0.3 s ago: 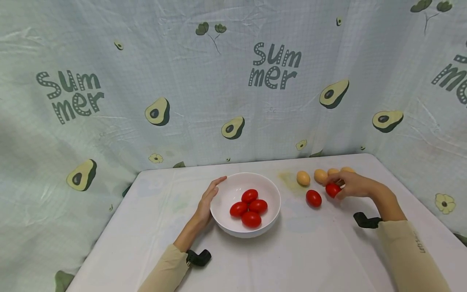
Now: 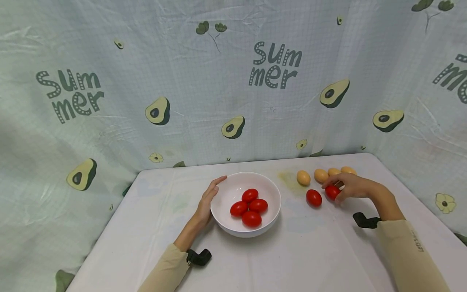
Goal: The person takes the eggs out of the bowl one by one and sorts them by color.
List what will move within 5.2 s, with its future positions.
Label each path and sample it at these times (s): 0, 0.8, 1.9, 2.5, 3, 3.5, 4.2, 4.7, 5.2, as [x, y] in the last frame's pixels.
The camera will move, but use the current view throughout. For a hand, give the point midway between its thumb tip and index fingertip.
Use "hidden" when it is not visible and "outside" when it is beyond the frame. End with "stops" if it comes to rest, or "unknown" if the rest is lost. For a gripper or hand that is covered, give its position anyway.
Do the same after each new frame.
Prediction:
red egg: [333, 193] [332, 195] [336, 195] [345, 194] stops
right hand: [325, 196] [325, 199] [325, 192] [317, 182] [305, 178] [282, 179] [239, 188] [229, 204] [230, 215]

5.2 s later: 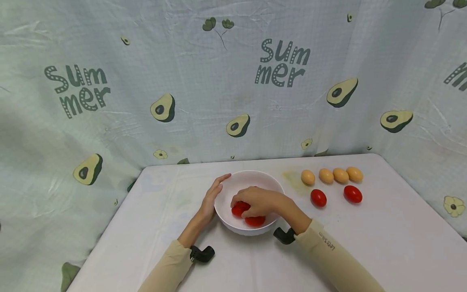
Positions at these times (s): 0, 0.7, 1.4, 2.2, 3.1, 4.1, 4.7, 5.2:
red egg: [240, 209] [240, 211] [241, 202] [248, 193] [276, 185] [315, 183] [332, 181] [335, 185]
right hand: [234, 213] [234, 216] [234, 206] [242, 198] [268, 189] [308, 185] [323, 183] [328, 186]

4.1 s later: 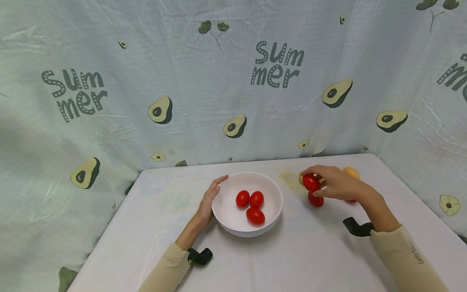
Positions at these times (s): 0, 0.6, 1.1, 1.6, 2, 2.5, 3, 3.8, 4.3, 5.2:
red egg: [311, 182] [328, 180] [331, 185] [332, 190] [331, 193] stops
right hand: [304, 185] [320, 183] [324, 185] [325, 191] [325, 195] [325, 196] [324, 191] [303, 179] [271, 183] [251, 204]

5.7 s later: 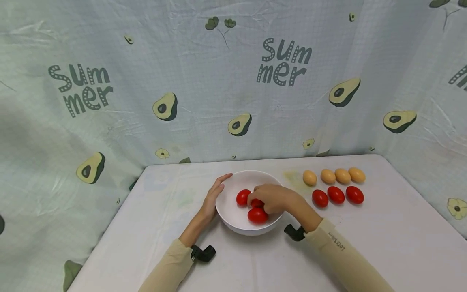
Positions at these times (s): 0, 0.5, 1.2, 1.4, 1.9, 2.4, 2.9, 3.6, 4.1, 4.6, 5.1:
red egg: [257, 202] [258, 201] [261, 197] [261, 197] [262, 194] [266, 191] [271, 185] [292, 179] [308, 175] [325, 171] [347, 171]
right hand: [254, 210] [255, 209] [256, 202] [256, 201] [256, 200] [259, 195] [263, 188] [282, 181] [299, 177] [315, 174] [336, 174]

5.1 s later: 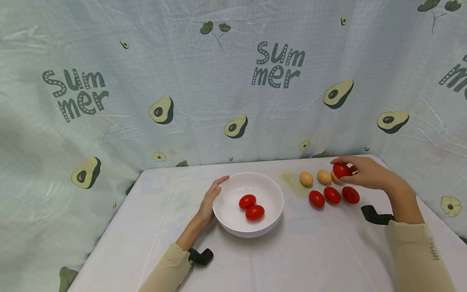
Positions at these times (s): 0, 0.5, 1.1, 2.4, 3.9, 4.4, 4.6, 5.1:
red egg: [341, 171] [360, 173] [366, 185] [366, 190] stops
right hand: [331, 174] [352, 173] [361, 183] [362, 190] [316, 167] [301, 172] [295, 174] [280, 182]

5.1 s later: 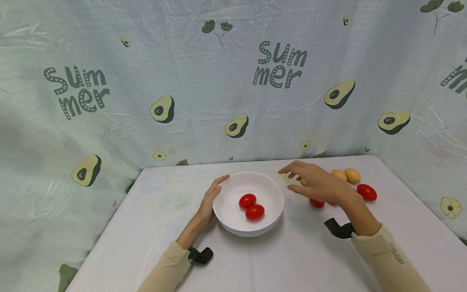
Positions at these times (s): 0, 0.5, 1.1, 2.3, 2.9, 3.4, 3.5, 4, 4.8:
red egg: [255, 212] [255, 212] [255, 212] [255, 215] [255, 209] [259, 200] [260, 197] [269, 187] [280, 178]
right hand: [281, 182] [260, 195] [246, 207] [249, 221] [247, 214] [251, 205] [253, 202] [262, 191] [273, 181]

